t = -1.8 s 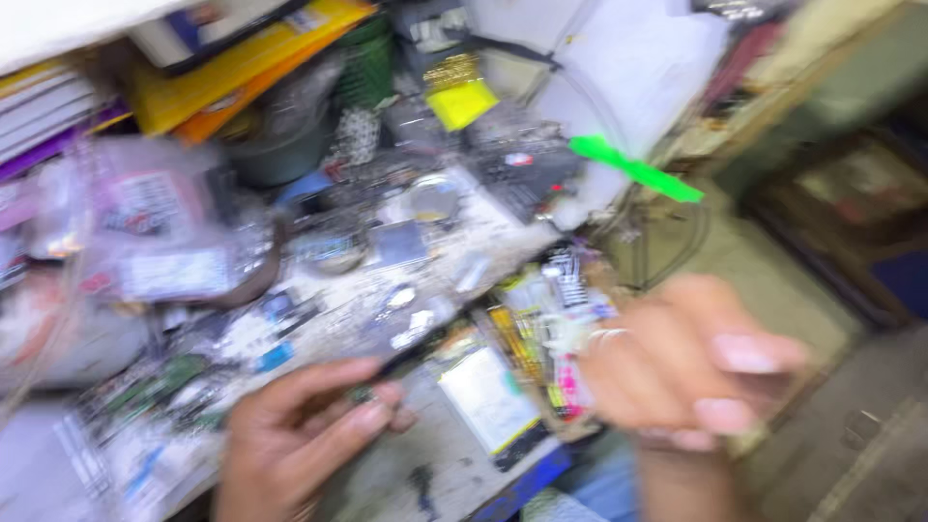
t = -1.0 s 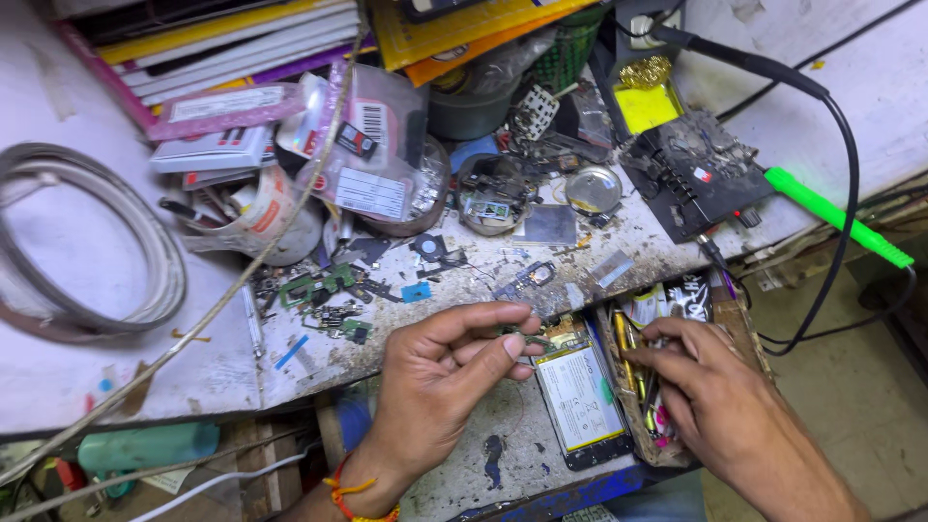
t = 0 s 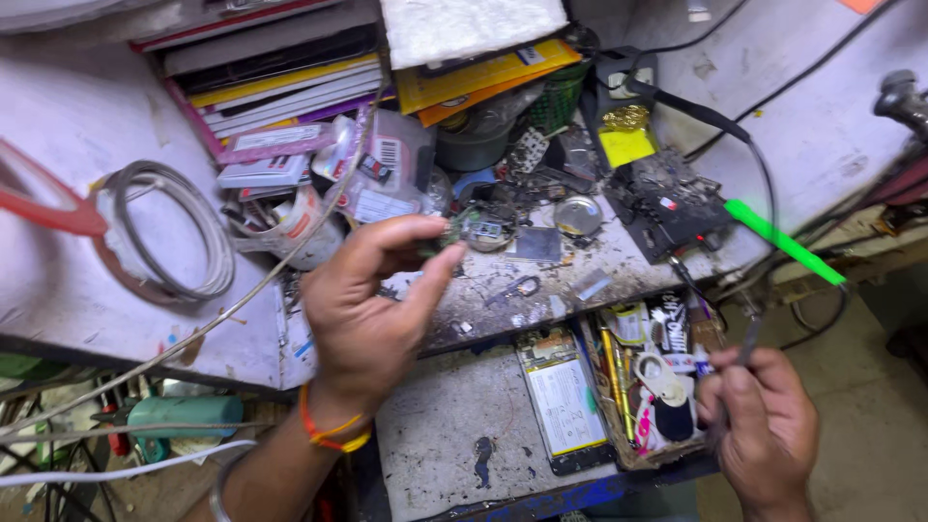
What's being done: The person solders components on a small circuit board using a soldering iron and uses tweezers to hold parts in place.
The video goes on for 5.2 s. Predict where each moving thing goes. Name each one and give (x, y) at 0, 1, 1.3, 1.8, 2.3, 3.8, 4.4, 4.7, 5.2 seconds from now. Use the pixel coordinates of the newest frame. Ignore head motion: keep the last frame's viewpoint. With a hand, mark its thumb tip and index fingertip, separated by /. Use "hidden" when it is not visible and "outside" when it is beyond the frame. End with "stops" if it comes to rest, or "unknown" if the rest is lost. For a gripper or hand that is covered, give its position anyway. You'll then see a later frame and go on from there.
small green circuit board: (441, 239) (435, 244) (431, 246) (429, 251) (430, 251) (421, 249) (417, 257) stops
metal tweezers: (737, 374) (550, 361) (565, 256) (531, 259) (526, 279) (552, 276) (616, 395) hidden hidden
left hand: (456, 255)/(435, 225) (442, 260)/(430, 230) (429, 264)/(428, 229) (427, 268)/(425, 234) (433, 269)/(428, 234) (421, 261)/(421, 233) (424, 267)/(417, 238) stops
right hand: (737, 375)/(723, 368) (508, 348)/(507, 322) (531, 259)/(548, 240) (495, 251)/(512, 236) (478, 270)/(496, 248) (499, 262)/(517, 241) (652, 417)/(667, 363) (502, 399)/(497, 370) (456, 362)/(443, 336)

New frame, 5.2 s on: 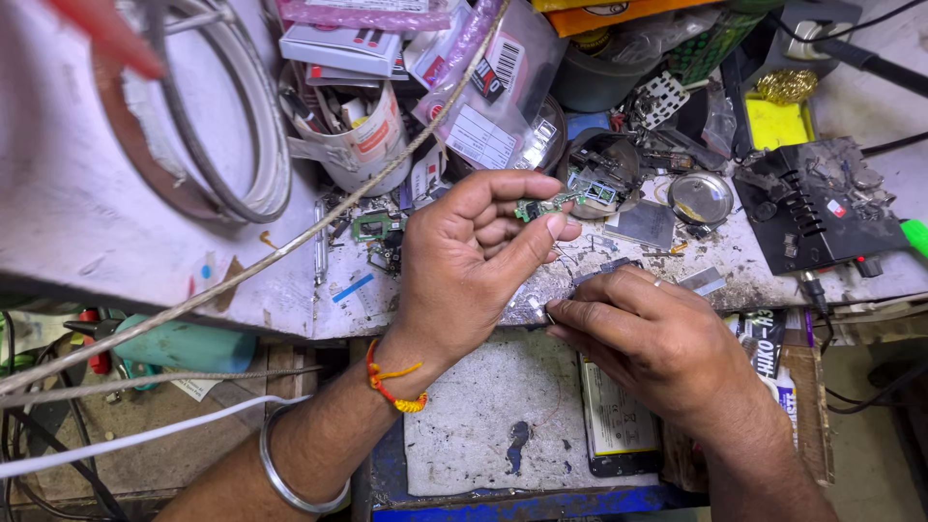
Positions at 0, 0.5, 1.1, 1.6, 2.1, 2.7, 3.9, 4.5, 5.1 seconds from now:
small green circuit board: (547, 206) (589, 232) (600, 249) (600, 249) (598, 250) (599, 247) (603, 245) (614, 251) (613, 247)
tiny silver charging port connector: (548, 310) hidden hidden (629, 255) (625, 257) (618, 258) hidden hidden hidden
left hand: (554, 225)/(551, 187) (590, 257)/(591, 217) (606, 275)/(595, 230) (606, 281)/(594, 241) (607, 283)/(594, 241) (601, 274)/(593, 230) (598, 273)/(592, 238) (606, 284)/(601, 248) (606, 279)/(602, 238)
right hand: (559, 340)/(553, 308) (644, 262)/(646, 252) (651, 259)/(648, 238) (641, 259)/(654, 248) (632, 264)/(651, 251) (638, 259)/(658, 239) (635, 258)/(646, 225) stops

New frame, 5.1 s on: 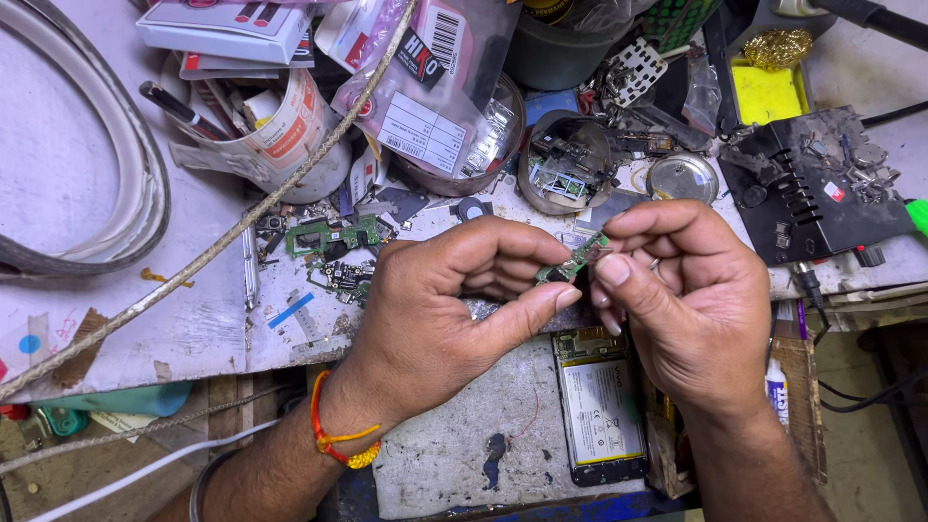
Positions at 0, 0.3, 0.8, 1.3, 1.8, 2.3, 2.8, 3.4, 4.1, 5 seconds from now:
left hand: (566, 303)/(561, 253) (566, 299)/(558, 250) (566, 299)/(560, 253) (564, 299)/(562, 257) (563, 296)/(563, 256) (564, 292)/(576, 246) (562, 292)/(570, 246) (569, 293)/(574, 246) (567, 292)/(572, 246) (572, 292)/(587, 240)
right hand: (611, 267)/(617, 227) (631, 255)/(626, 231) (611, 272)/(624, 260) (609, 270)/(621, 250) (607, 267)/(620, 234) (603, 265)/(614, 227) (604, 265)/(615, 230) (606, 268)/(616, 231) (608, 267)/(616, 230) (613, 266)/(613, 233)

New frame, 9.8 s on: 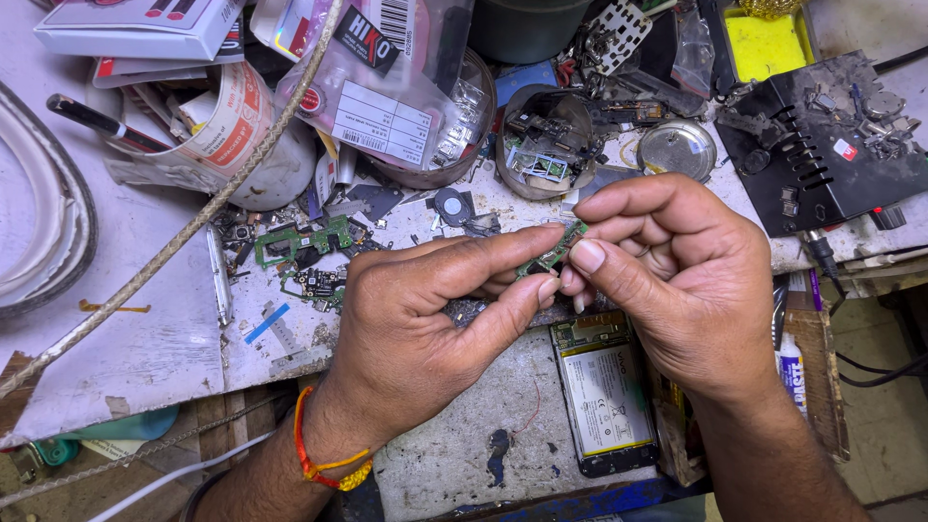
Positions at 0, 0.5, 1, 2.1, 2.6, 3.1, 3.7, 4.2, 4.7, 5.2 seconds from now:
small green circuit board: (554, 249) (559, 253) (564, 253) (545, 246) (543, 247) (540, 249) (541, 256) (535, 229) (513, 227) (471, 210)
left hand: (545, 287)/(552, 224) (550, 289)/(557, 230) (549, 294)/(560, 239) (537, 283)/(548, 220) (530, 279)/(544, 224) (526, 277)/(546, 228) (525, 284)/(545, 235) (523, 270)/(529, 185) (506, 254)/(504, 186) (476, 231)/(446, 184)
right hand: (592, 248)/(595, 206) (595, 247)/(595, 206) (589, 253)/(593, 206) (596, 237)/(585, 193) (589, 247)/(583, 201) (589, 251)/(580, 211) (586, 253)/(584, 217) (592, 250)/(588, 218) (574, 255)/(575, 216) (578, 246)/(572, 239)

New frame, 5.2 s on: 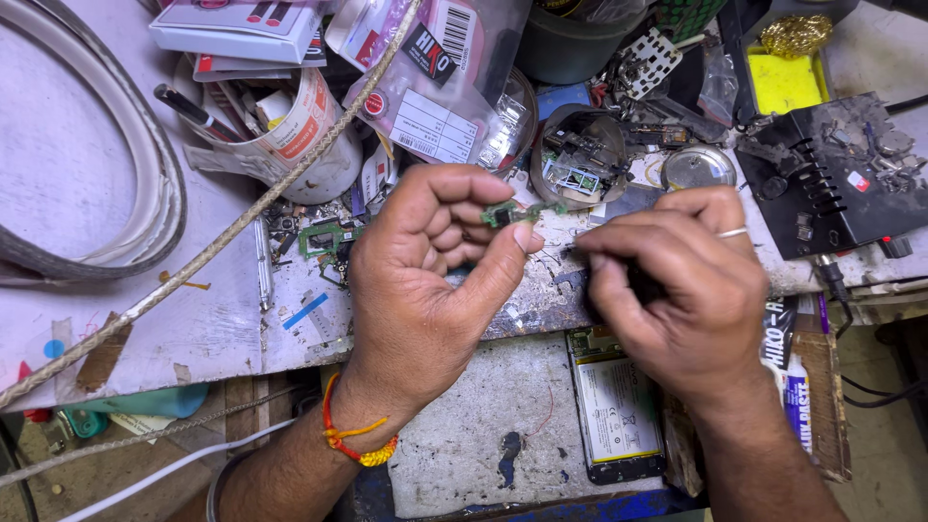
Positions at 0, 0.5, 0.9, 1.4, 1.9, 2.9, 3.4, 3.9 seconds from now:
small green circuit board: (522, 213) (529, 205) (537, 224) (534, 228) (514, 233) (503, 233) stops
metal tweezers: hidden hidden hidden (744, 431) (729, 410) hidden hidden hidden
left hand: (524, 233)/(501, 189) (527, 232)/(536, 185) (542, 240)/(547, 210) (543, 238)/(545, 211) (529, 233)/(531, 185) (521, 232)/(532, 197) stops
right hand: (612, 254)/(608, 247) (676, 207)/(673, 196) (849, 245)/(855, 235) outside (730, 438)/(755, 413) unknown

